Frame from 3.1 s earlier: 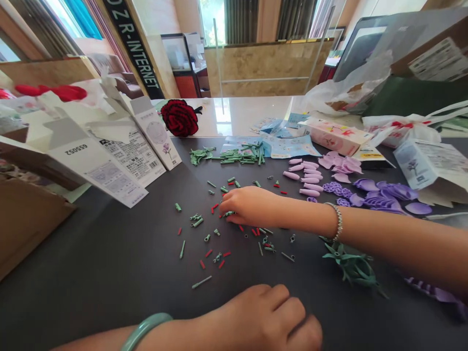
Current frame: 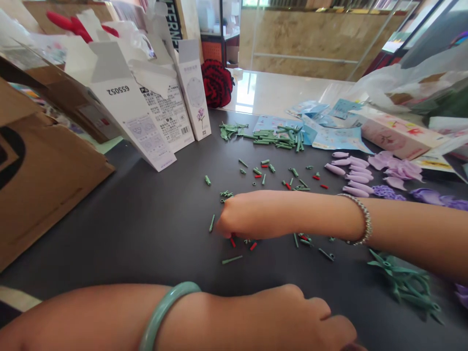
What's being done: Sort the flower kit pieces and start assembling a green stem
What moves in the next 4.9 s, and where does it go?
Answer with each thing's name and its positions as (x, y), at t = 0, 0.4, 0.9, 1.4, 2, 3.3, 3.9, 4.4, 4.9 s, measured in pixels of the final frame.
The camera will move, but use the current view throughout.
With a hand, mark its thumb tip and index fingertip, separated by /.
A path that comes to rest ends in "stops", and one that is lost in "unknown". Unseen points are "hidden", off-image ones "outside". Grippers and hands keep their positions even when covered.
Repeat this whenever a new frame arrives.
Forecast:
left hand: outside outside/(347, 349) outside/(351, 350) outside outside outside outside outside outside
right hand: (237, 227)/(237, 239) (239, 237)/(241, 245) (238, 238)/(239, 246) (231, 264)/(237, 272) (258, 250)/(259, 256) (270, 238)/(264, 246) (267, 247)/(264, 254) (262, 237)/(254, 244) (242, 248)/(242, 255)

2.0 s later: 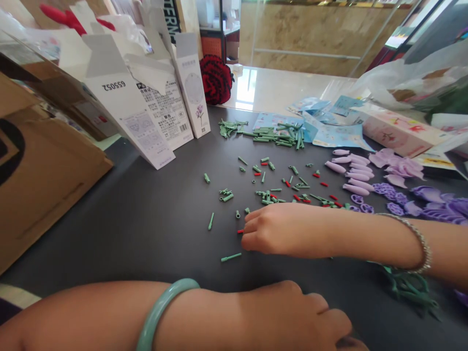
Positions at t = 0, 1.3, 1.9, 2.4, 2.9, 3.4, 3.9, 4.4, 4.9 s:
left hand: outside outside outside/(347, 350) outside/(348, 348) outside outside/(354, 349) outside outside outside/(363, 349)
right hand: (257, 248)/(258, 253) (269, 236)/(263, 244) (266, 244)/(263, 251) (261, 235)/(253, 242) (241, 246)/(241, 253) (255, 232)/(251, 236) (290, 203)/(288, 212) (290, 208)/(287, 217) (288, 214)/(280, 222)

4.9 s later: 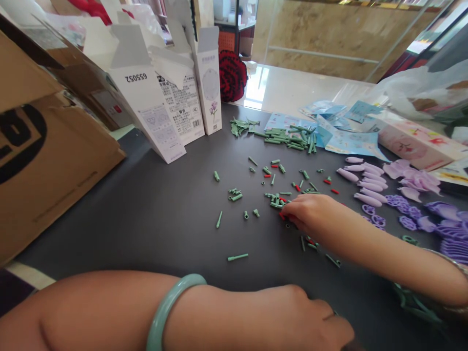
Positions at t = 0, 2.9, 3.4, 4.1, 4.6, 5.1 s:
right hand: (297, 218)/(287, 226) (273, 175)/(268, 182) (282, 161)/(278, 170) (282, 162)/(277, 170) (282, 164)/(278, 171) (277, 164)/(273, 171)

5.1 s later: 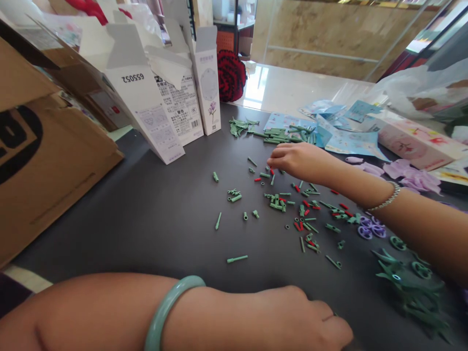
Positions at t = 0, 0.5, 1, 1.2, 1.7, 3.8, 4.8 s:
left hand: outside outside outside outside outside outside outside/(356, 297)

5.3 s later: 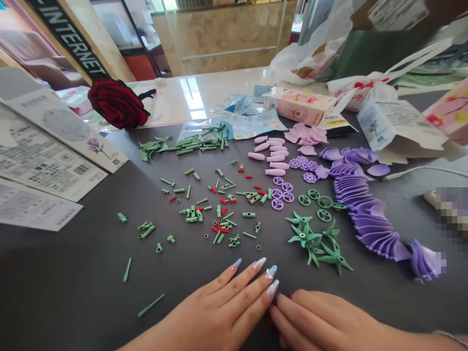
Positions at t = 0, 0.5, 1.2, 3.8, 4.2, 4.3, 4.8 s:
bunch of small red pins: hidden (271, 320) (283, 311) stops
left hand: (253, 347)/(277, 299) outside/(272, 299) outside/(271, 307) unknown

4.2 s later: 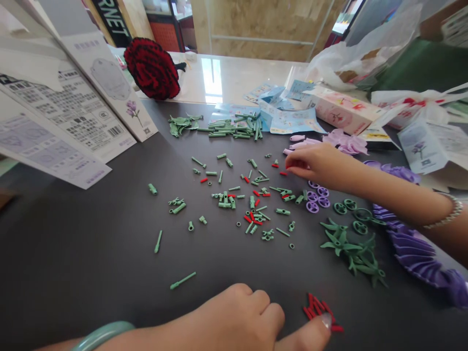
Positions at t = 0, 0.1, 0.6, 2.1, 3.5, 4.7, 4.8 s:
right hand: (288, 169)/(285, 173) (286, 171)/(283, 175) (282, 170)/(279, 173) (277, 166)/(277, 170) (275, 165)/(274, 170) (269, 191)/(269, 199) (269, 192)/(269, 200)

